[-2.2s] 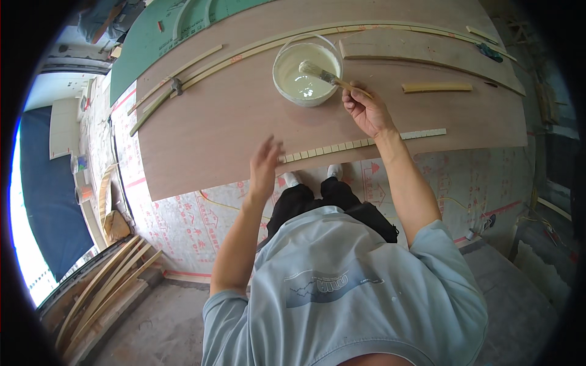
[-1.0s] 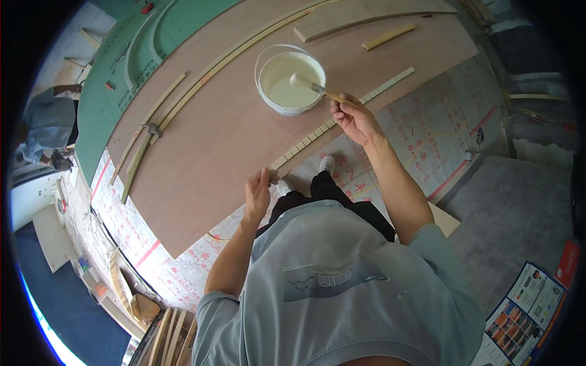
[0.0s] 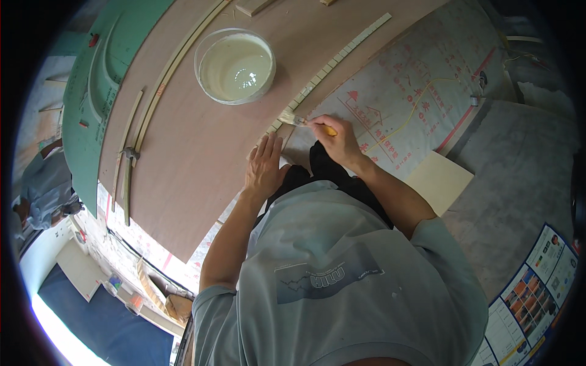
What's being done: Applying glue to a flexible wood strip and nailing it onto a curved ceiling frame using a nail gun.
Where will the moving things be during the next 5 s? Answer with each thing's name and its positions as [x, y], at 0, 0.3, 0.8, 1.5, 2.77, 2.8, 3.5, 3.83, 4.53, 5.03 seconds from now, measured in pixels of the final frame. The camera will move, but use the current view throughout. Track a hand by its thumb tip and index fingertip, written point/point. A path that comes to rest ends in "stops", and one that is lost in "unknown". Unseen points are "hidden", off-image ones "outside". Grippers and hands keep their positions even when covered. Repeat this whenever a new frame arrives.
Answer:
glue brush with yellow handle: [306, 123] [352, 74] [365, 62] [367, 62] [254, 47] [256, 48] [273, 52] [303, 97] [296, 137] [288, 140]
left hand: [286, 167]/[280, 139] [284, 167]/[279, 139] [283, 167]/[279, 141] [281, 167]/[279, 142] [262, 188]/[255, 175] [261, 187]/[254, 174] [254, 168]/[243, 158] [256, 162]/[245, 152] stops
right hand: [318, 122]/[317, 120] [352, 84]/[350, 82] [370, 68]/[367, 66] [370, 70]/[367, 71] [266, 35]/[271, 42] [274, 30]/[277, 39] [305, 53]/[299, 58] [341, 93]/[329, 100] [304, 151]/[303, 144] [296, 151]/[296, 146]

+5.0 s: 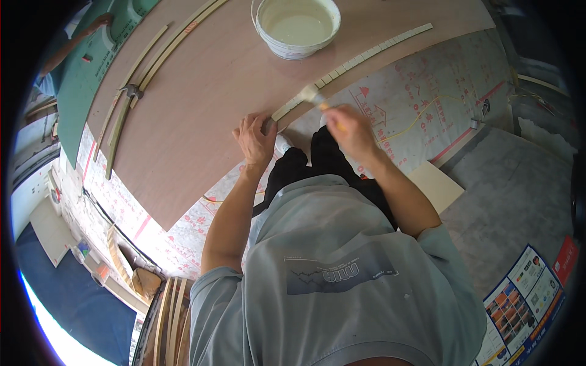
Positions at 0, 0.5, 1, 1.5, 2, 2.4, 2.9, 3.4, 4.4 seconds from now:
glue brush with yellow handle: [323, 106] [332, 100] [330, 101] [320, 118] [308, 6] [307, 23] [333, 20] [326, 22] [304, 129]
left hand: [275, 125]/[269, 116] [273, 126]/[266, 118] [267, 126]/[262, 118] [276, 128]/[271, 120] [271, 132]/[264, 121] [258, 159]/[253, 150] [257, 155]/[251, 146] [262, 160]/[256, 153] [286, 121]/[276, 111]
right hand: [329, 119]/[329, 114] [339, 111]/[339, 105] [339, 114]/[337, 108] [331, 128]/[329, 123] [312, 5]/[315, 4] [300, 23]/[308, 20] [366, 21]/[356, 28] [355, 40]/[353, 32] [314, 139]/[312, 133]

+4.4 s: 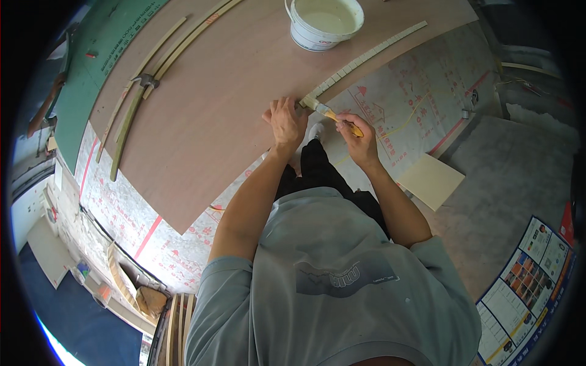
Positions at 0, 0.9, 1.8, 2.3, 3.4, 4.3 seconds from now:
glue brush with yellow handle: [331, 114] [332, 107] [359, 91] [366, 84] [405, 49] [437, 31]
left hand: [308, 111]/[298, 102] [300, 114]/[296, 103] [304, 114]/[294, 98] [305, 111]/[298, 101] [292, 118]/[284, 110] [287, 123]/[280, 114]
right hand: [341, 123]/[338, 118] [342, 115]/[340, 112] [364, 100]/[363, 97] [374, 92]/[373, 88] [414, 54]/[411, 54] [446, 35]/[443, 34]

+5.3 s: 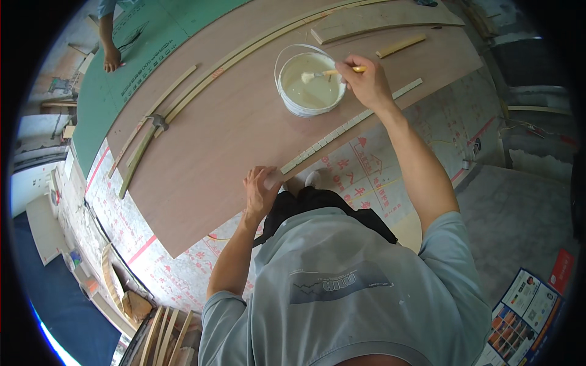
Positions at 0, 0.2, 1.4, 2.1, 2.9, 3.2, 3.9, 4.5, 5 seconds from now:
glue brush with yellow handle: [331, 73] [340, 81] [340, 63] [459, 93] [433, 87] [434, 86] [434, 87] [438, 102] [443, 108]
notched flexible wood strip: [353, 123] [353, 123] [353, 123] [353, 123] [364, 110] [362, 112] [359, 115] [353, 119] [346, 123]
left hand: [281, 183]/[276, 170] [283, 186]/[280, 181] [375, 144]/[373, 135] [409, 93]/[406, 83] [422, 90]/[420, 83] unknown
right hand: [334, 71]/[338, 74] [345, 75]/[349, 80] [360, 62]/[354, 67] [469, 101]/[465, 100] [442, 86]/[440, 87] [444, 84]/[442, 86] [444, 84]/[442, 87] [447, 98]/[446, 100] [453, 107]/[452, 107]

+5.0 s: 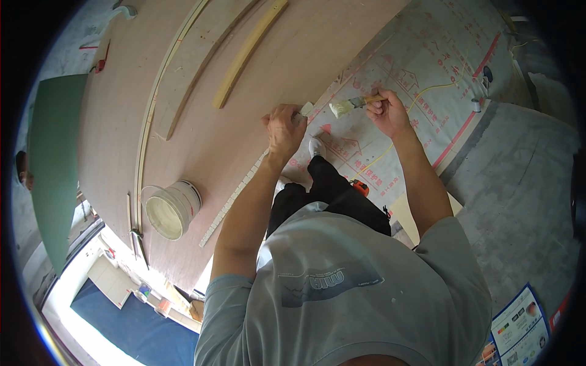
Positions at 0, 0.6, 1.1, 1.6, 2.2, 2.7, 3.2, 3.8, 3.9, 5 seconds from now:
glue brush with yellow handle: [358, 102] [149, 253] [165, 245] [173, 234] stops
notched flexible wood strip: [252, 172] [250, 177] [250, 177] [250, 177] [250, 177] [252, 179] [242, 205] [249, 197] [248, 197] [379, 141]
left hand: [304, 121]/[299, 111] [285, 181]/[279, 171] [248, 223]/[241, 217] [236, 223]/[228, 217] [213, 241]/[201, 232] [211, 246]/[207, 241] [206, 271]/[202, 268] [193, 301]/[187, 298] [193, 302]/[186, 300] [233, 242]/[220, 209]
right hand: [381, 89]/[376, 93] [173, 217]/[174, 207] [174, 227]/[172, 222] [180, 222]/[179, 210] [339, 99]/[338, 101] [327, 91]/[325, 95] [292, 147]/[293, 154] [290, 141]/[282, 148] [292, 141]/[282, 147] [503, 134]/[500, 120]

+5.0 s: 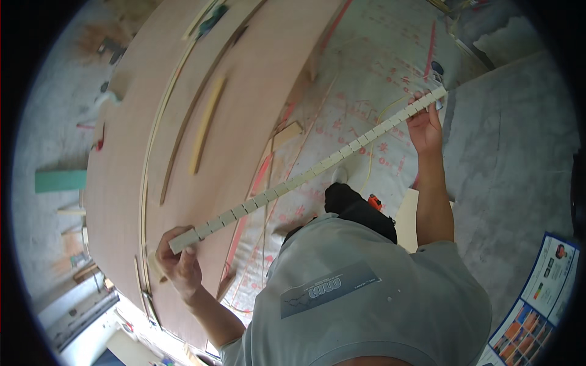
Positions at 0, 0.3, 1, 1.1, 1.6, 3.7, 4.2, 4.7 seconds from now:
notched flexible wood strip: [324, 165] [393, 105] [432, 17] [425, 7] outside hidden hidden hidden
left hand: [191, 246]/[185, 228] [287, 76]/[277, 68] outside outside outside unknown
right hand: [434, 103]/[425, 92] [498, 92]/[493, 81] [503, 16]/[498, 12] [489, 1]/outside outside unknown

